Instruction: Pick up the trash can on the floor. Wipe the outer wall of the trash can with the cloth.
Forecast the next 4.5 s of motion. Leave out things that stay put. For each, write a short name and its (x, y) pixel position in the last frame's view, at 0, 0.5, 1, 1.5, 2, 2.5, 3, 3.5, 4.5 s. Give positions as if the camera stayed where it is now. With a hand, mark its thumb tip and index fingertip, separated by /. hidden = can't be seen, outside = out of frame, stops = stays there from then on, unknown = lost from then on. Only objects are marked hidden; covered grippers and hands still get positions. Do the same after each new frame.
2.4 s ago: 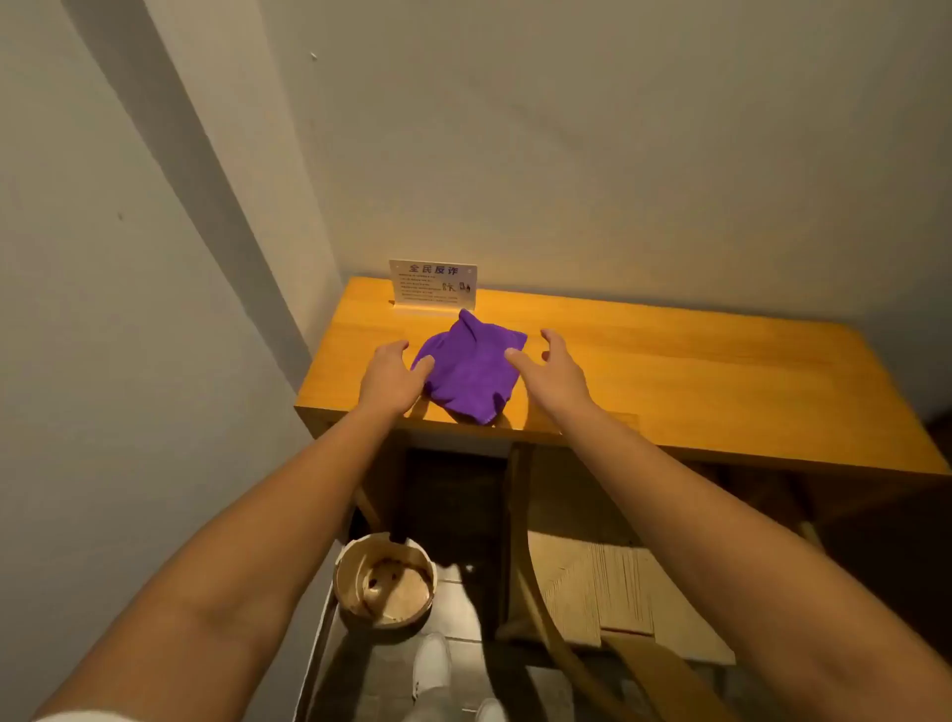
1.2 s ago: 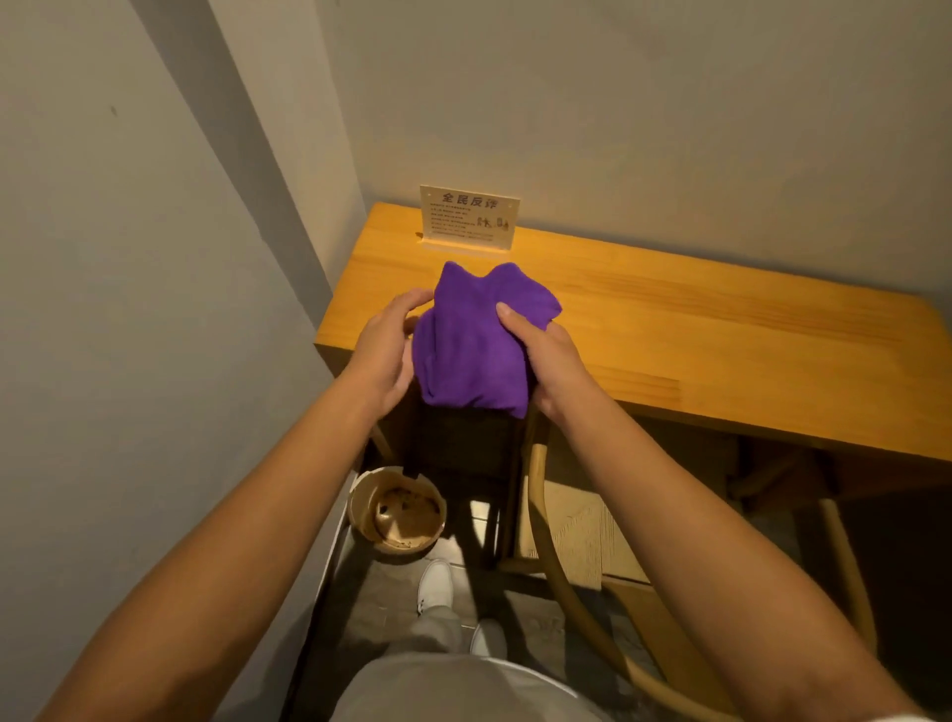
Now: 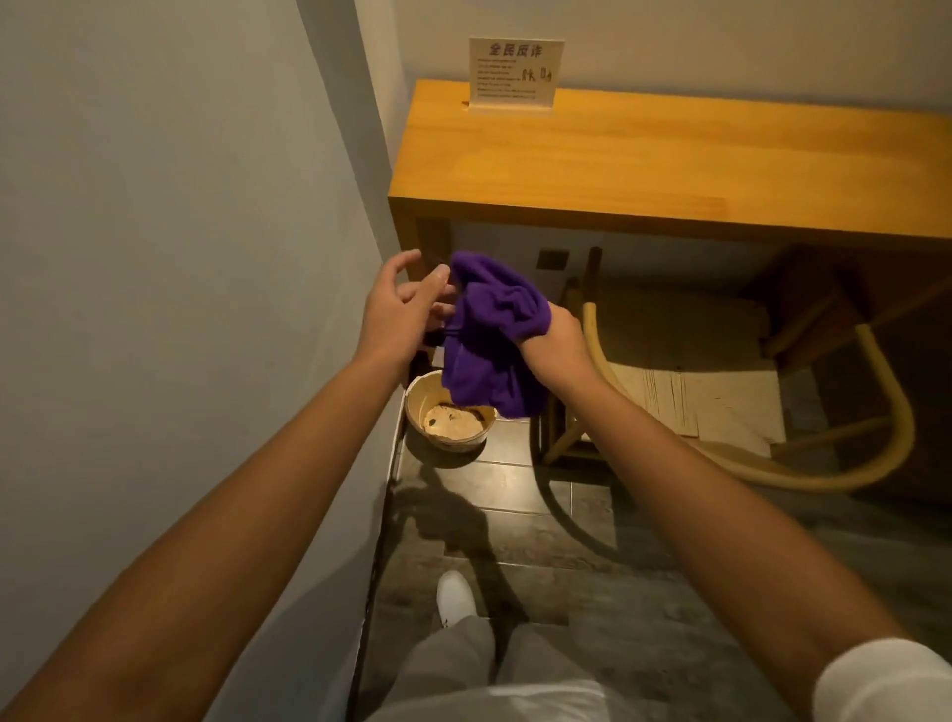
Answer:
purple cloth: (495, 330) (537, 422) (521, 433) (512, 445) (516, 448) (520, 429) (514, 421) (488, 414) (488, 429)
beige plastic trash can: (449, 415) (449, 415) (449, 415) (452, 416) (446, 445) (462, 438) (482, 450) (480, 438) (465, 437)
left hand: (443, 269)/(424, 259) (473, 436)/(448, 397) (466, 454)/(461, 426) (444, 443)/(451, 421) (458, 429)/(451, 426) (464, 423)/(456, 420) (466, 427)/(462, 431) (457, 427)/(455, 427) (460, 428)/(454, 427)
right hand: (506, 319)/(503, 317) (538, 397)/(543, 403) (522, 421)/(522, 424) (517, 429)/(516, 434) (520, 431)/(520, 433) (519, 409)/(523, 405) (521, 397)/(510, 406) (472, 406)/(473, 388) (474, 426)/(484, 401)

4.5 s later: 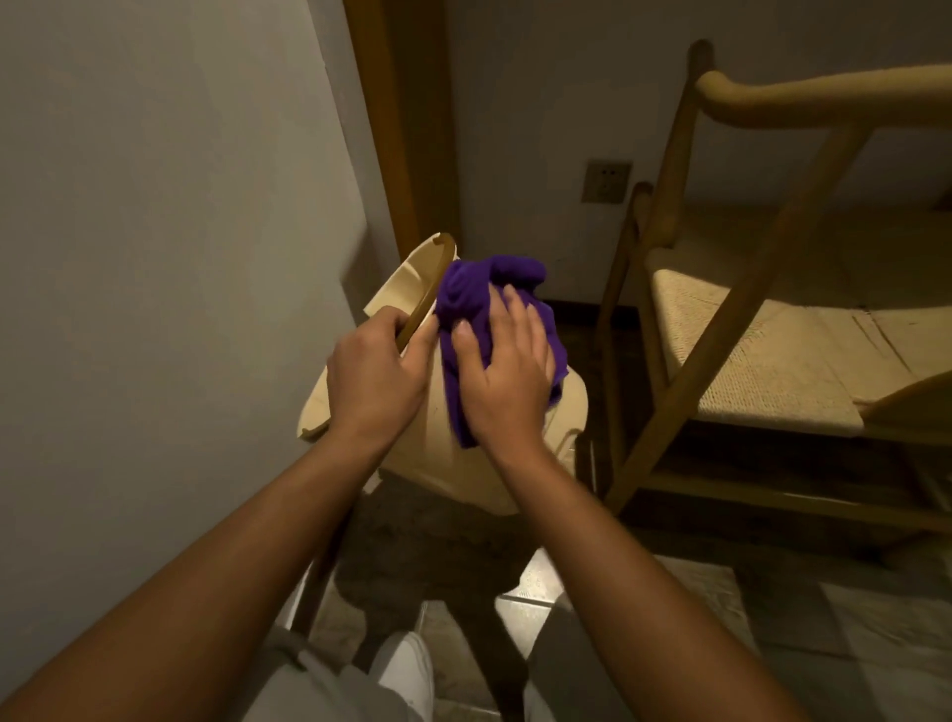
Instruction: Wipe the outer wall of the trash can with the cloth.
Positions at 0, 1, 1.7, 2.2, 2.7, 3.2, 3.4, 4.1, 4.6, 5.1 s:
purple cloth: (497, 327) (514, 348) (542, 316) (535, 324) (546, 314) (490, 339) (563, 320) (467, 275) (571, 278) (432, 300)
beige plastic trash can: (451, 384) (458, 359) (462, 366) (464, 378) (480, 369) (486, 388) (469, 375) (481, 387) (456, 356) (471, 319)
left hand: (430, 315)/(421, 325) (382, 294)/(381, 326) (381, 294)/(386, 328) (370, 293)/(378, 336) (412, 283)/(417, 319) (383, 293)/(393, 326) (362, 288)/(378, 314) (371, 308)/(380, 324) (341, 320)/(349, 329) (339, 321)/(339, 327)
right hand: (466, 321)/(490, 284) (481, 375)/(500, 337) (512, 334)/(526, 308) (503, 317)/(526, 298) (509, 317)/(543, 290) (460, 369)/(492, 333) (540, 329)/(570, 302) (439, 281)/(451, 261) (558, 291)/(589, 265) (397, 362)/(414, 309)

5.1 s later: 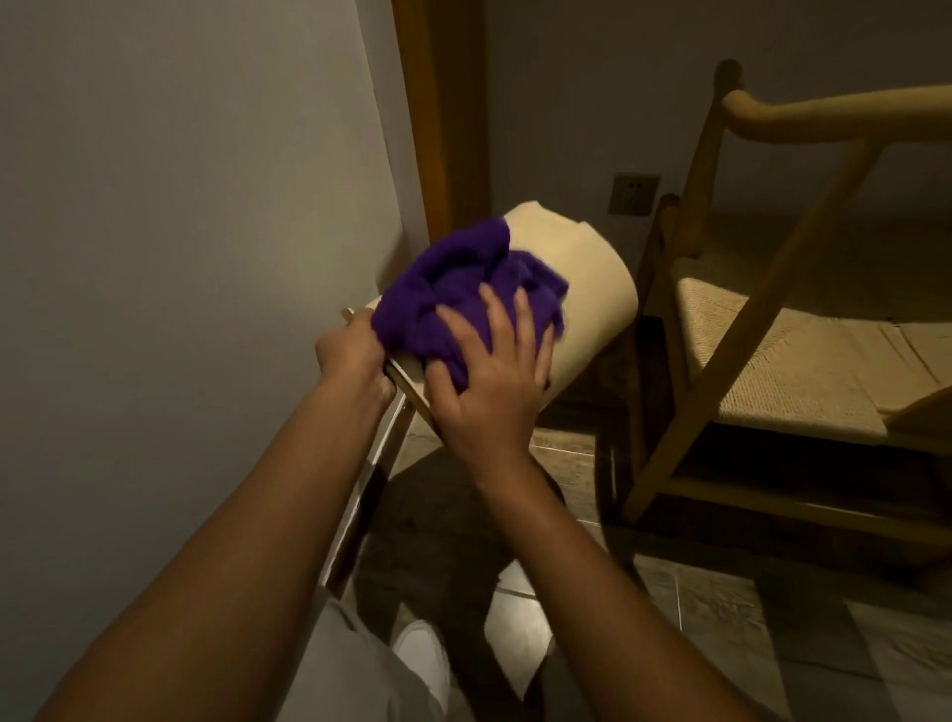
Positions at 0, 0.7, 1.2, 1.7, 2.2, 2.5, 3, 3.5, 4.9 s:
purple cloth: (469, 298) (596, 333) (581, 328) (598, 371) (602, 382) (603, 371) (625, 374) (623, 364) (512, 287)
beige plastic trash can: (501, 320) (494, 382) (453, 305) (476, 351) (485, 369) (485, 344) (517, 370) (519, 371) (528, 397)
left hand: (381, 317)/(379, 323) (461, 245)/(448, 278) (452, 183)/(423, 199) (509, 224)/(489, 248) (523, 317)/(530, 259) (486, 260)/(516, 248) (499, 293)/(518, 284) (483, 282)/(491, 278) (477, 287)/(477, 259)
right hand: (435, 353)/(451, 306) (595, 336)/(621, 334) (585, 333)/(607, 327) (599, 371)/(620, 367) (605, 390)/(624, 388) (605, 376)/(623, 375) (626, 373)/(642, 372) (632, 367)/(650, 357) (498, 279)/(533, 235)

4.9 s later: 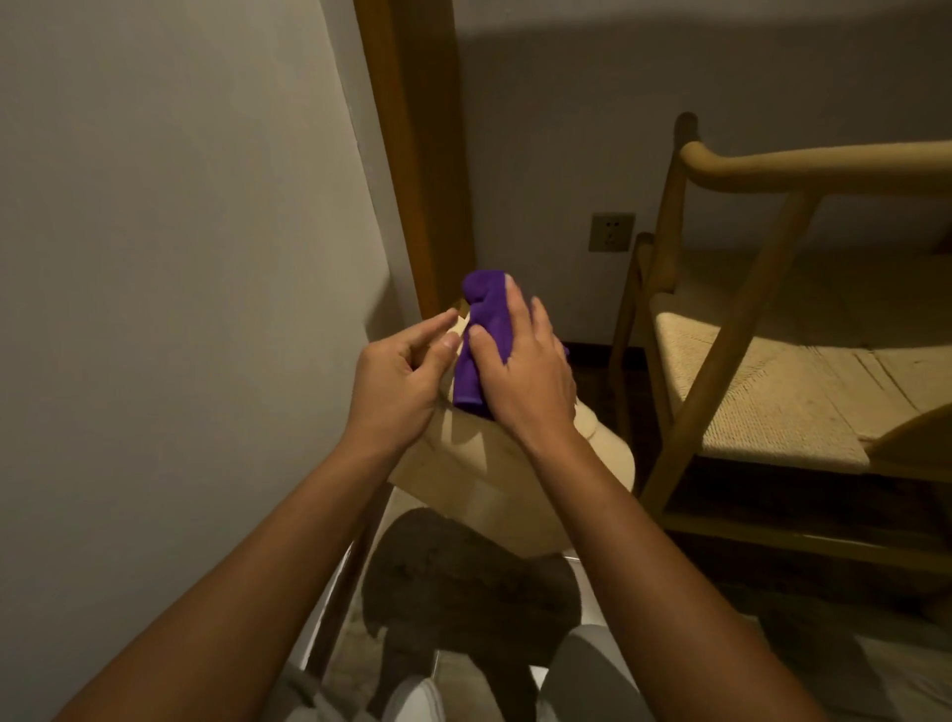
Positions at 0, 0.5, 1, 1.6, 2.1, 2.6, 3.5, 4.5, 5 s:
purple cloth: (488, 330) (551, 410) (485, 356) (502, 385) (581, 379) (498, 350) (620, 377) (619, 362) (482, 352)
beige plastic trash can: (506, 439) (482, 448) (482, 457) (512, 455) (476, 434) (523, 451) (489, 420) (483, 441) (502, 462)
left hand: (452, 333)/(452, 306) (435, 337)/(436, 318) (380, 340)/(382, 328) (426, 346)/(423, 334) (400, 328)/(398, 315) (432, 335)/(426, 324) (472, 326)/(474, 255) (419, 320)/(406, 276) (432, 336)/(424, 297)
right hand: (473, 324)/(506, 280) (520, 425)/(539, 389) (468, 350)/(468, 333) (455, 424)/(461, 373) (577, 380)/(585, 359) (449, 360)/(460, 324) (624, 374)/(644, 364) (618, 363)/(656, 329) (449, 345)/(460, 305)

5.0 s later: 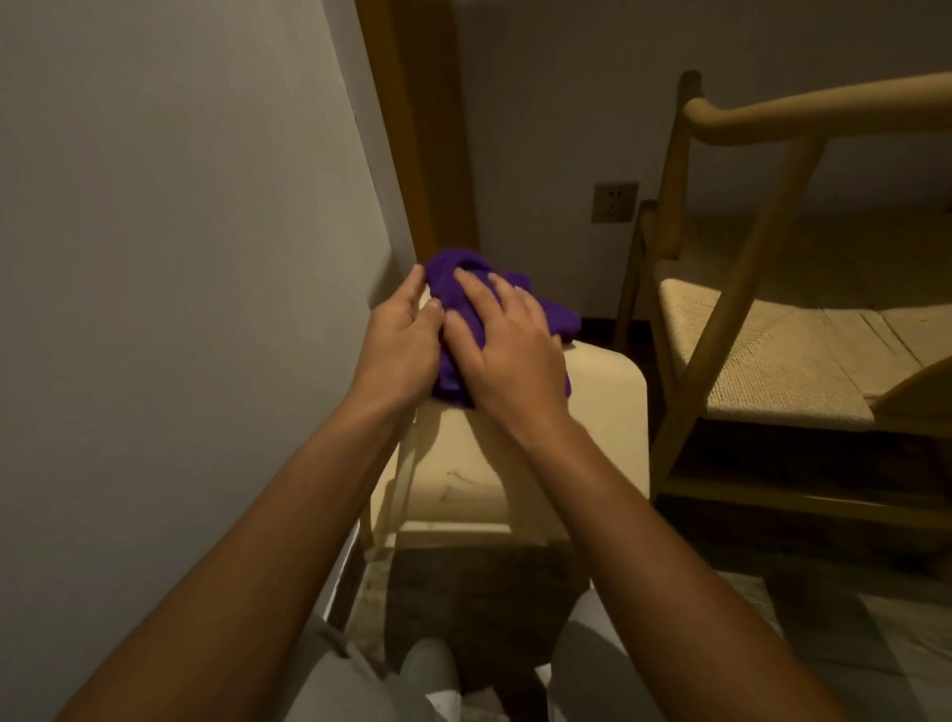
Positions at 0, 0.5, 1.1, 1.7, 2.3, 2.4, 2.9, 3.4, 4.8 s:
purple cloth: (486, 316) (565, 327) (566, 320) (554, 325) (548, 327) (496, 338) (574, 366) (566, 310) (593, 350)
beige plastic trash can: (509, 424) (507, 408) (492, 402) (488, 404) (491, 424) (507, 426) (488, 407) (497, 403) (466, 326)
left hand: (436, 301)/(427, 263) (425, 295)/(405, 257) (410, 297)/(388, 257) (415, 299)/(387, 259) (423, 309)/(400, 272) (425, 316)/(401, 281) (393, 306)/(367, 274) (385, 302)/(363, 274) (472, 209)/(452, 206)
right hand: (454, 308)/(463, 271) (535, 345)/(542, 307) (549, 332)/(552, 308) (528, 335)/(533, 315) (523, 334)/(532, 318) (469, 353)/(478, 329) (533, 378)/(548, 357) (532, 323)/(546, 299) (597, 338)/(620, 332)

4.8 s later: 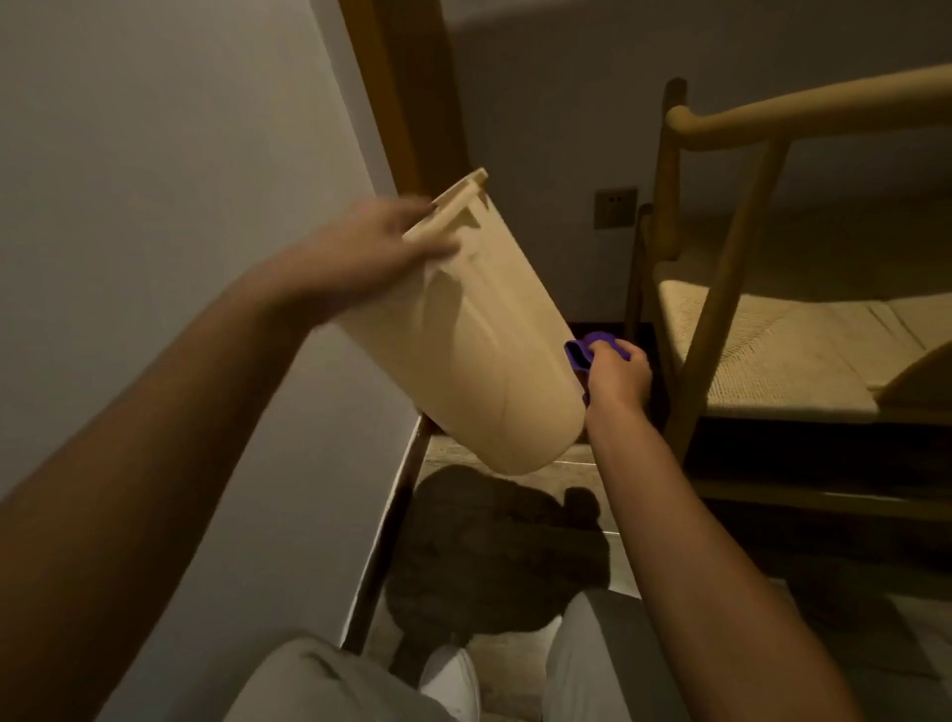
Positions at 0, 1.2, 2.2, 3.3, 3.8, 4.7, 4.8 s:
purple cloth: (592, 353) (511, 319) (469, 312) (570, 313) (487, 353) (588, 395) (590, 384)
beige plastic trash can: (464, 335) (501, 404) (497, 387) (488, 370) (507, 408) (486, 392) (485, 378)
left hand: (458, 227)/(443, 224) (420, 318)/(433, 334) (394, 318)/(414, 341) (391, 306)/(408, 313) (407, 326)/(416, 337) (465, 322)/(469, 255) (451, 312)/(463, 264)
right hand: (594, 340)/(618, 334) (524, 327)/(518, 329) (440, 336)/(443, 312) (581, 320)/(580, 312) (456, 397)/(457, 363) (609, 390)/(606, 385) (609, 382)/(610, 376)

